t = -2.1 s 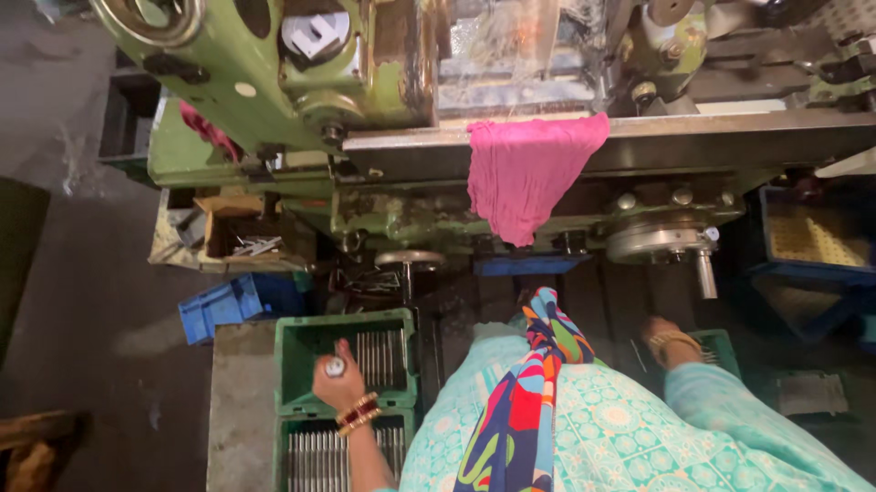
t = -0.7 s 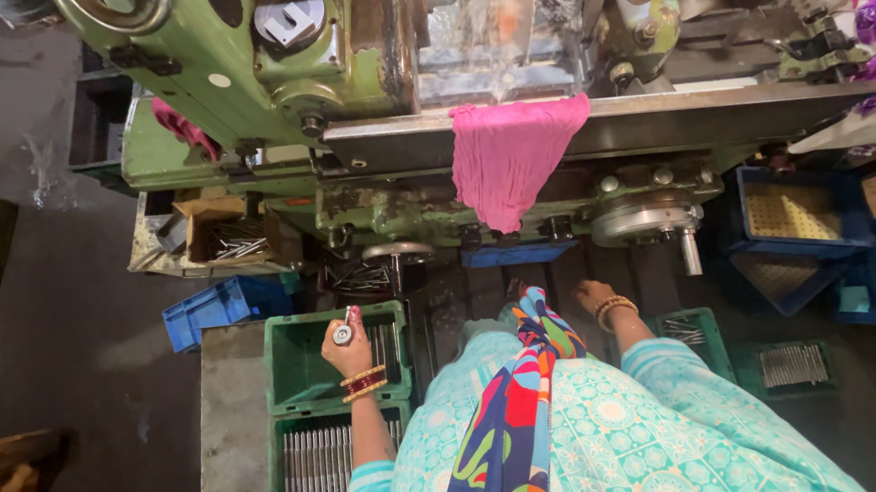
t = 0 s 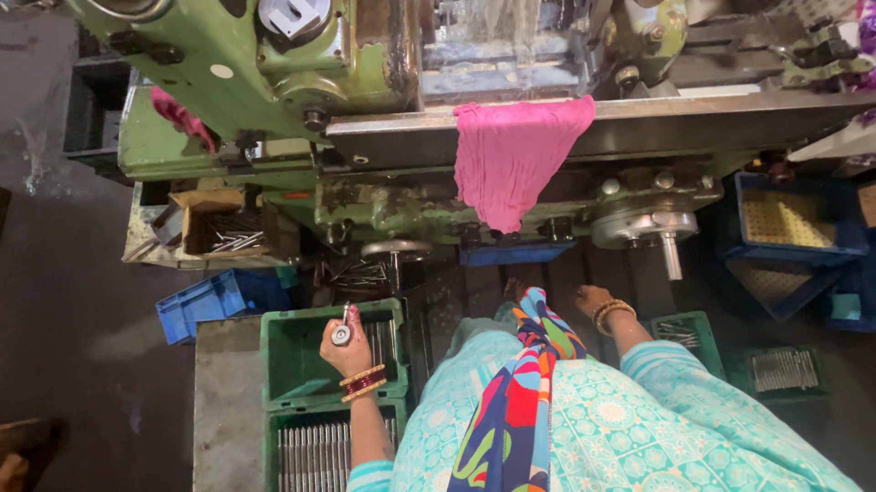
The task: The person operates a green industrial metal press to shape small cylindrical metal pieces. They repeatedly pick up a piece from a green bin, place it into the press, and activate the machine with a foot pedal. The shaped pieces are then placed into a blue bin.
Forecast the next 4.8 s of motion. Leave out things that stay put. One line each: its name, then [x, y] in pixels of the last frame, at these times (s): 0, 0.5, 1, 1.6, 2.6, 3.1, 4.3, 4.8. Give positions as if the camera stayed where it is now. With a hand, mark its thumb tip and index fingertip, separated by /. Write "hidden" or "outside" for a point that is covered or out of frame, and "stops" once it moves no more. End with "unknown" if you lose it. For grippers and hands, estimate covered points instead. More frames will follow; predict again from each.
steel rod: [341, 335] [416, 290] [492, 26] [521, 37] [518, 28] [517, 30] [519, 38] hidden
round steel clamp collar with pin: [341, 333] [417, 286] [453, 129] [482, 1] outside outside hidden hidden
steel lever with black ball knob: hidden hidden outside [687, 7] [683, 10] [681, 12] [686, 16] [684, 21]
left hand: [352, 308]/[349, 333] [436, 256]/[418, 278] outside outside/[500, 12] outside/[496, 12] outside/[488, 3] [488, 2]/[492, 13] [462, 20]/[468, 26]
right hand: [567, 294]/[572, 291] [552, 247]/[549, 245] outside [739, 29]/[727, 11] [735, 27]/[724, 12] [731, 20]/[722, 11] [733, 15]/[725, 15] [735, 31]/[737, 23]

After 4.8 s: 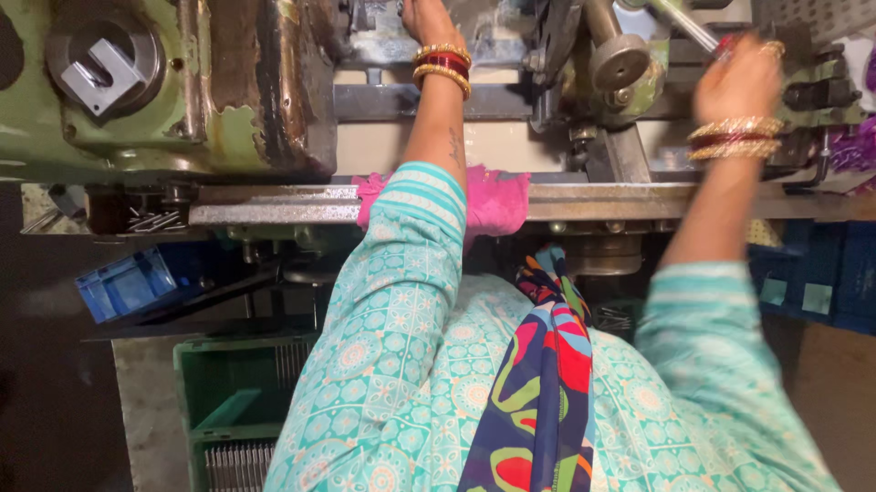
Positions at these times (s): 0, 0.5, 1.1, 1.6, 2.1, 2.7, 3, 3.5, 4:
steel rod: hidden [455, 35] [446, 22] [443, 24] [439, 57] [431, 124] [210, 299] [313, 339] [306, 375]
round steel clamp collar with pin: hidden hidden hidden hidden hidden hidden [200, 309] [340, 315] [361, 330]
steel lever with black ball knob: [686, 23] [703, 20] [697, 44] [718, 49] [724, 46] hidden hidden hidden hidden
left hand: outside outside outside/[412, 2] outside [472, 50]/[460, 49] [444, 140]/[408, 129] [205, 303]/[207, 296] [343, 324]/[317, 318] [362, 342]/[341, 330]
right hand: [733, 67]/[738, 57] [746, 65]/[747, 52] [719, 76]/[727, 56] [743, 64]/[743, 43] [848, 221]/[845, 212] [710, 219]/[715, 203] [579, 239]/[576, 227] [361, 297]/[361, 301] [382, 315]/[381, 322]

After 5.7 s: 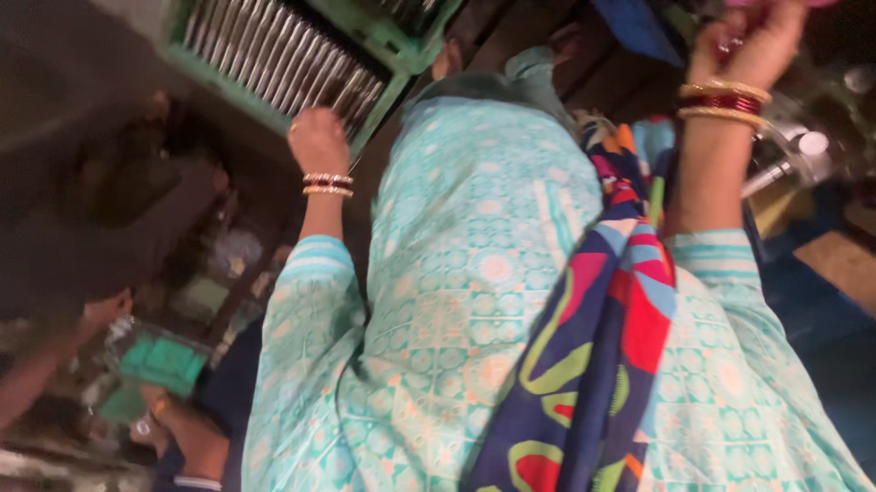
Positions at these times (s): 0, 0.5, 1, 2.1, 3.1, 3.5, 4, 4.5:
steel rod: [339, 104] [343, 72] [677, 16] outside outside outside outside outside
round steel clamp collar with pin: [730, 41] [730, 15] outside outside outside outside outside outside
left hand: [338, 122]/[332, 110] [310, 22]/[325, 29] [709, 2]/outside outside outside/[420, 2] outside outside outside

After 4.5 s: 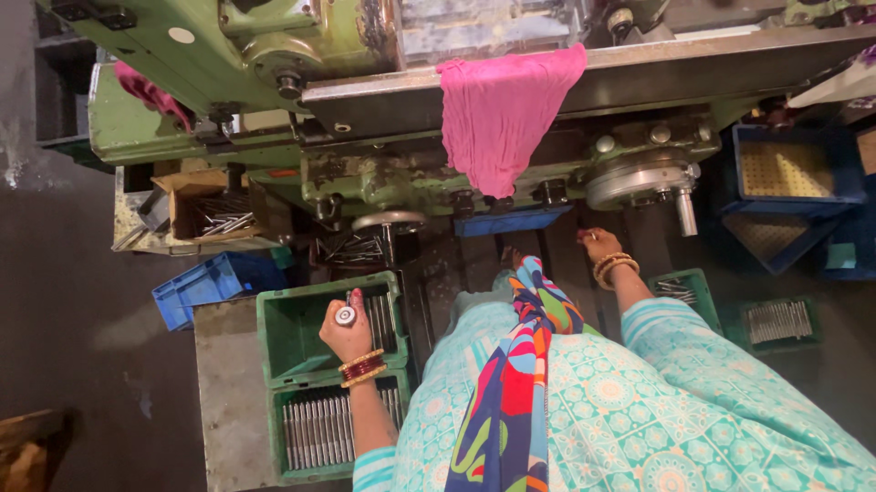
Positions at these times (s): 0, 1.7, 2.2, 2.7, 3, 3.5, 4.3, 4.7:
steel rod: [345, 316] outside outside outside stops
round steel clamp collar with pin: [345, 314] hidden outside outside outside outside outside outside
left hand: [356, 290]/[349, 316] outside outside outside outside outside outside outside

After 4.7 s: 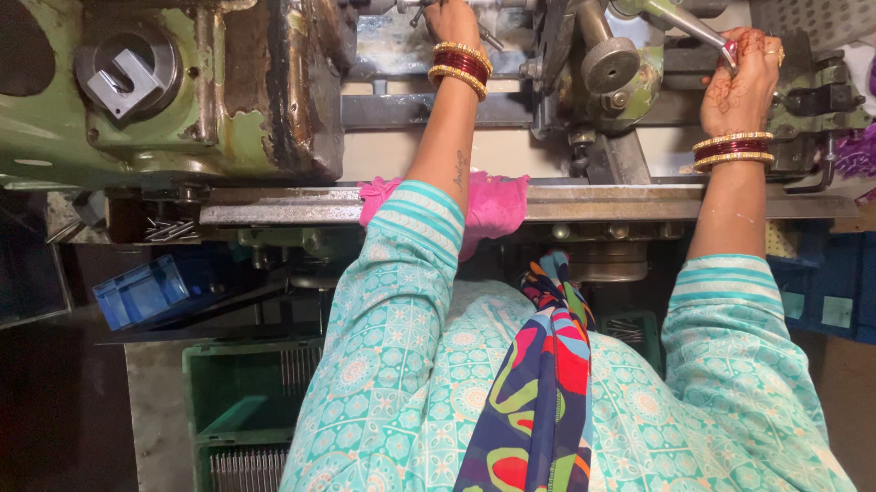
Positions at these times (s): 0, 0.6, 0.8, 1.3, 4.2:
steel rod: [476, 3] [472, 4] outside [459, 13] [260, 207]
round steel clamp collar with pin: [406, 3] [409, 8] hidden hidden [229, 210]
left hand: outside/[455, 1] outside/[447, 3] outside outside/[434, 4] [254, 225]/[234, 213]
right hand: [735, 62]/[722, 50] [737, 59]/[726, 59] [723, 75]/[721, 63] [752, 60]/[741, 55] [573, 257]/[567, 241]

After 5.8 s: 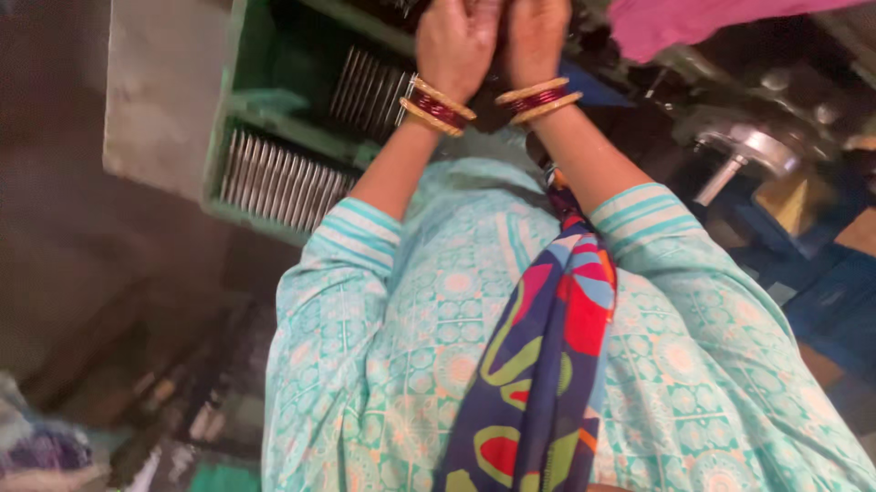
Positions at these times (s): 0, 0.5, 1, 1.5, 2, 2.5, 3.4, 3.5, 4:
steel rod: hidden hidden hidden [345, 153] [349, 156] [316, 151] [471, 60] [478, 7] [476, 14]
round steel clamp collar with pin: hidden hidden hidden hidden hidden hidden outside outside [479, 12]

